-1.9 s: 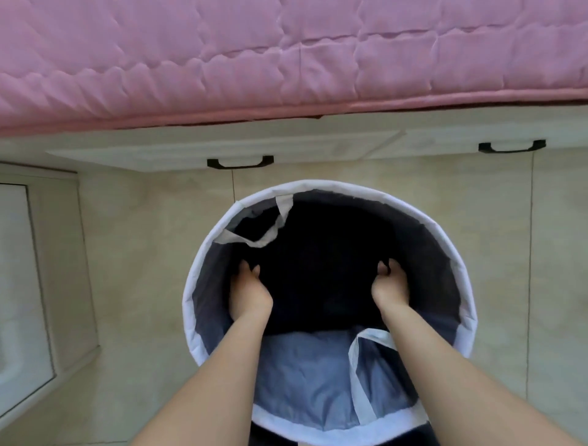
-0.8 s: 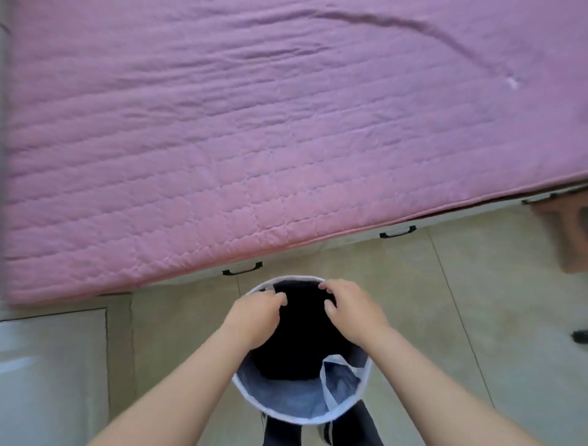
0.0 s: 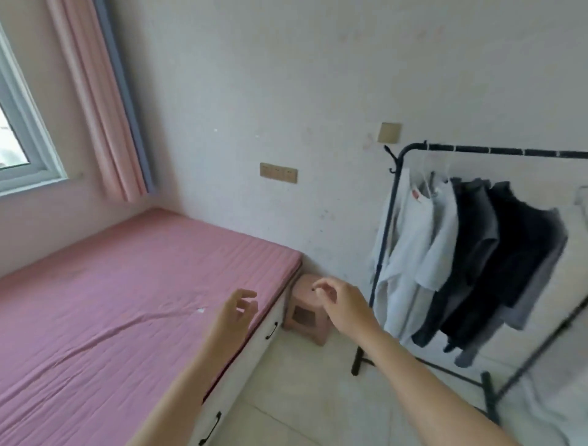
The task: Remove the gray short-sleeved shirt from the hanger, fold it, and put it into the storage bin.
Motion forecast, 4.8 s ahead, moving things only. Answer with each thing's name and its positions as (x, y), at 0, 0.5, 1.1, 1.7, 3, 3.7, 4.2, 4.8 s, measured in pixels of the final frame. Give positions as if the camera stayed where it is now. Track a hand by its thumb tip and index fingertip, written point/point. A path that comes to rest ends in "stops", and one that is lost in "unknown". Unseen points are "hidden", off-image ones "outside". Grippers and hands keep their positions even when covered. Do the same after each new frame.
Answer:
gray short-sleeved shirt: (526, 294) (526, 294) (526, 294) (526, 294) (574, 318) (563, 315) (554, 305) (521, 280)
pale pink wire hanger: hidden (567, 190) (567, 190) (553, 185) outside outside outside outside
left hand: (251, 306)/(256, 301) (473, 308)/(474, 307) (522, 245)/(519, 244) (542, 217)/(542, 221) (542, 224)/(525, 214) (542, 220)/(541, 222) (542, 217)/(536, 223) (560, 215)/(555, 220)
right hand: (318, 290)/(312, 289) (586, 302)/(570, 301) outside (558, 198)/(557, 193) outside outside outside outside

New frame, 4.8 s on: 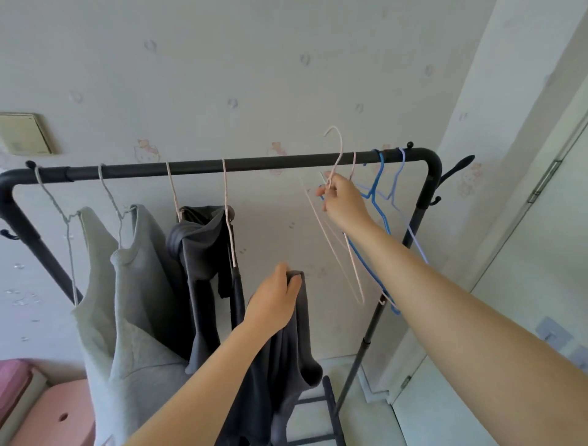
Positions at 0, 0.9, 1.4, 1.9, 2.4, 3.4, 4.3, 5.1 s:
gray short-sleeved shirt: (292, 354) (305, 380) outside outside hidden hidden hidden hidden
pale pink wire hanger: (335, 216) (328, 226) (325, 251) hidden hidden hidden hidden hidden
left hand: (296, 274)/(291, 287) (335, 287)/(319, 295) (436, 444)/(406, 431) unknown
right hand: (331, 187)/(322, 178) (355, 234)/(343, 221) outside unknown

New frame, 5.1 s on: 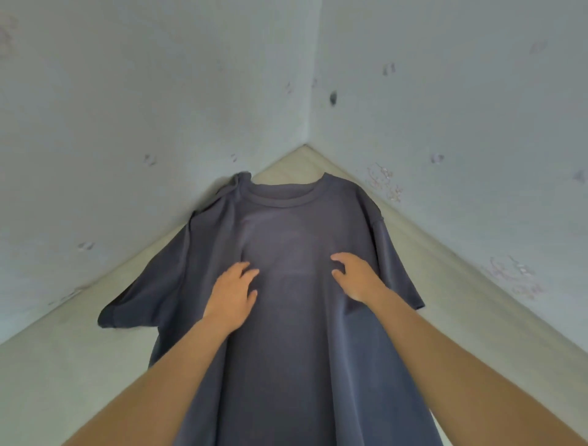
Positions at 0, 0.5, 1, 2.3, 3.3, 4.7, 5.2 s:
gray short-sleeved shirt: (289, 326) (277, 393) (272, 431) (281, 435) outside (307, 347) (301, 327)
left hand: (253, 292)/(254, 268) outside outside outside outside (257, 310)/(253, 302) (234, 263)/(215, 239)
right hand: (334, 271)/(334, 256) outside/(331, 435) outside outside outside (361, 279)/(356, 268) (325, 251)/(326, 229)

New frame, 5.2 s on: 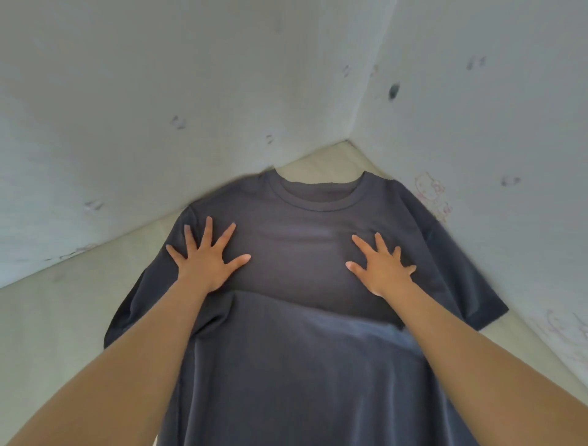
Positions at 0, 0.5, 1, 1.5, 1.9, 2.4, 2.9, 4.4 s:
gray short-sleeved shirt: (308, 340) (313, 329) (298, 321) (310, 316) (305, 326) (309, 333) (342, 357) (336, 333)
left hand: (248, 255)/(232, 224) (171, 285)/(149, 288) (131, 272)/(149, 287) (109, 283)/(58, 282) (96, 294)/(89, 297) (143, 268)/(151, 251) (245, 304)/(262, 305) (251, 220)/(264, 192)
right hand: (349, 262)/(355, 237) (225, 222)/(208, 208) (227, 221)/(225, 215) (220, 219)/(210, 198) (191, 224)/(180, 210) (249, 197)/(238, 178) (330, 258)/(341, 269) (336, 244)/(352, 233)

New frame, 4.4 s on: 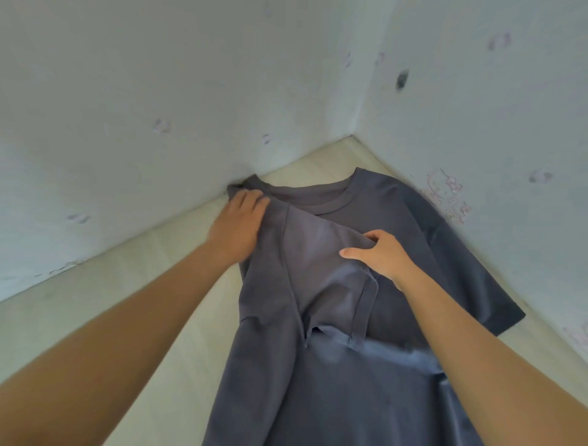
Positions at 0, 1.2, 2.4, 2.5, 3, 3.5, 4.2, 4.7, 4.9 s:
gray short-sleeved shirt: (345, 345) (351, 412) outside outside (362, 409) (352, 370) (351, 335) (349, 336) (349, 339)
left hand: (249, 228)/(262, 196) outside outside outside (252, 402)/(251, 365) (276, 306)/(276, 272) (255, 204)/(255, 182) (224, 203)/(227, 182) (263, 241)/(258, 217)
right hand: (342, 251)/(359, 239) outside/(253, 420) outside outside (369, 315)/(382, 303) (368, 269)/(373, 256) (363, 228)/(390, 221) (366, 222)/(385, 213) (360, 236)/(387, 257)

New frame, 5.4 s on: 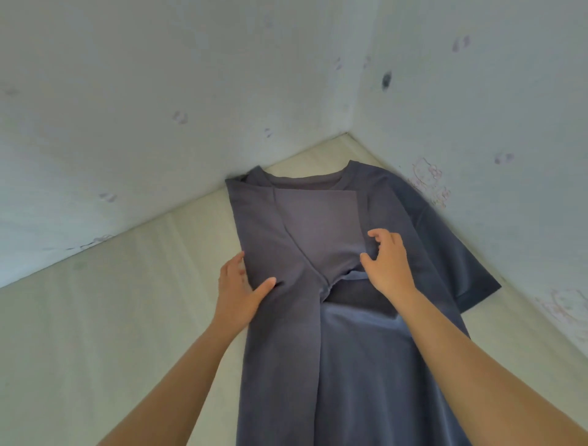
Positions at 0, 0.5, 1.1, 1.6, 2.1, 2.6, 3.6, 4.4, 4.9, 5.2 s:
gray short-sleeved shirt: (345, 317) (349, 308) (356, 302) (351, 317) (358, 339) (361, 381) (354, 434) (320, 427) (322, 445) outside
left hand: (275, 278)/(246, 253) (249, 210)/(252, 193) (261, 215)/(261, 194) (241, 230)/(247, 210) (237, 344)/(233, 313) outside outside outside outside outside
right hand: (363, 255)/(369, 234) (310, 256)/(306, 233) (282, 283)/(280, 259) (251, 381)/(242, 382) (268, 413)/(264, 369) outside outside outside outside outside

